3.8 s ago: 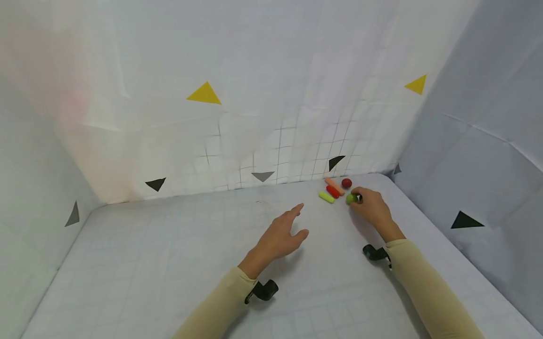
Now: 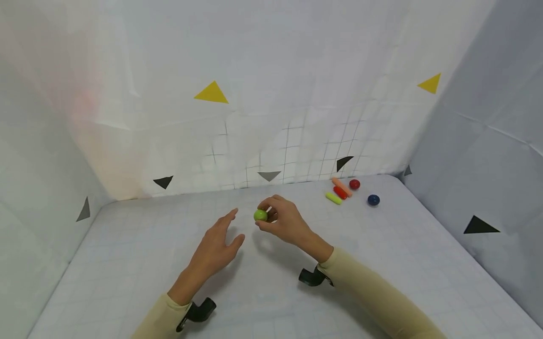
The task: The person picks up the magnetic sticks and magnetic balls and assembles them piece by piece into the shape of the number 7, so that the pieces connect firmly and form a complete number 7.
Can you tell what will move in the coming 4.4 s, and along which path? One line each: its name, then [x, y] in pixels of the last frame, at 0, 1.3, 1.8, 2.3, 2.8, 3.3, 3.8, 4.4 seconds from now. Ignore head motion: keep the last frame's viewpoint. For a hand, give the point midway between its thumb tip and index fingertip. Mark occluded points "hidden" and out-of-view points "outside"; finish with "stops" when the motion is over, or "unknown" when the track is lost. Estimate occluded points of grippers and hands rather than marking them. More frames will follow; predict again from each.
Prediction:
green magnetic ball: [260, 216] [242, 229] stops
right hand: [263, 218] [248, 228] [284, 214] [297, 204] [300, 203] [304, 200] [318, 191] [337, 187]

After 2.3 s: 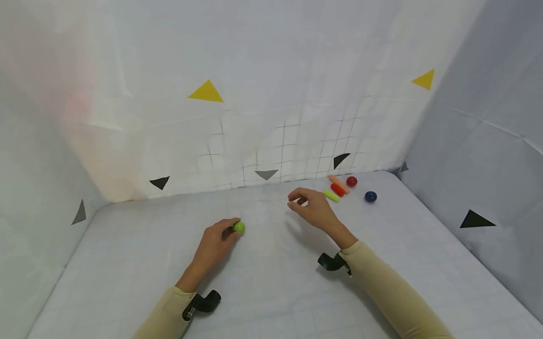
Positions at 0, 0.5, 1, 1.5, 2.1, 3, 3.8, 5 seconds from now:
lime green magnetic stick: [332, 196] [332, 196] [332, 196] [332, 196] [332, 196] [328, 198] [329, 185] [313, 188]
right hand: [294, 202] [298, 201] [302, 198] [315, 189] [334, 184] [336, 195] [336, 184] [319, 189]

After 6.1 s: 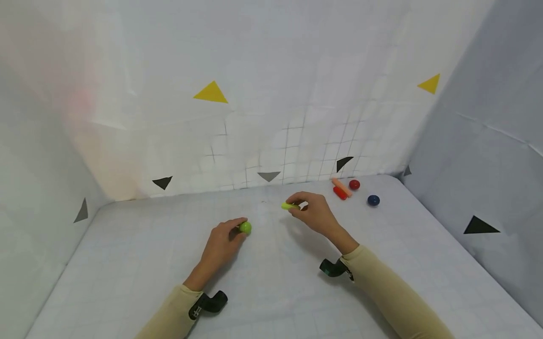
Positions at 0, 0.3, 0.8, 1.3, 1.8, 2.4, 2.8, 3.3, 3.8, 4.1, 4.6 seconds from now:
lime green magnetic stick: [289, 206] [281, 208] [272, 214] [269, 217] [265, 221] [262, 224] stops
right hand: [294, 207] [285, 209] [277, 215] [272, 218] [269, 221] [266, 225] [264, 226] [266, 225] [275, 217] [284, 209] [293, 201]

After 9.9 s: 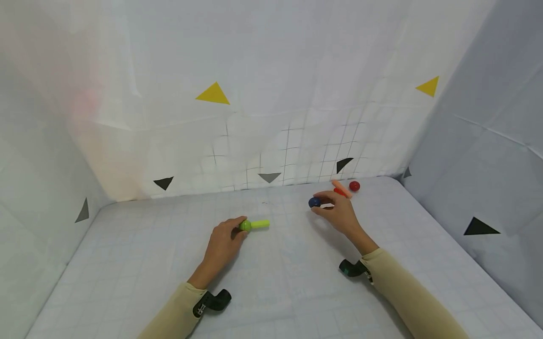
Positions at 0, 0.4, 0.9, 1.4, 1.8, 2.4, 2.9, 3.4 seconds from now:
dark blue magnetic ball: [314, 202] [304, 206] [289, 212] [279, 217] [275, 220] stops
right hand: [319, 203] [308, 206] [293, 212] [284, 219] [280, 221] [280, 222] [281, 221] [292, 212]

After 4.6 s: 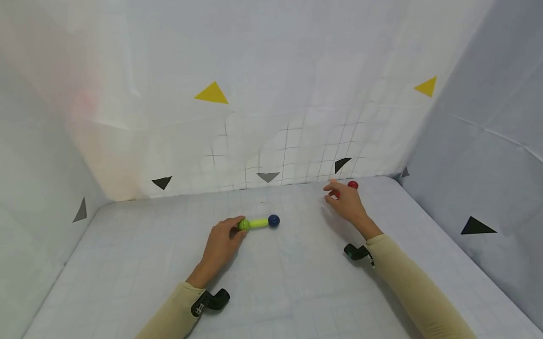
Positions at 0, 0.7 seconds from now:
right hand: [331, 193] [342, 183]

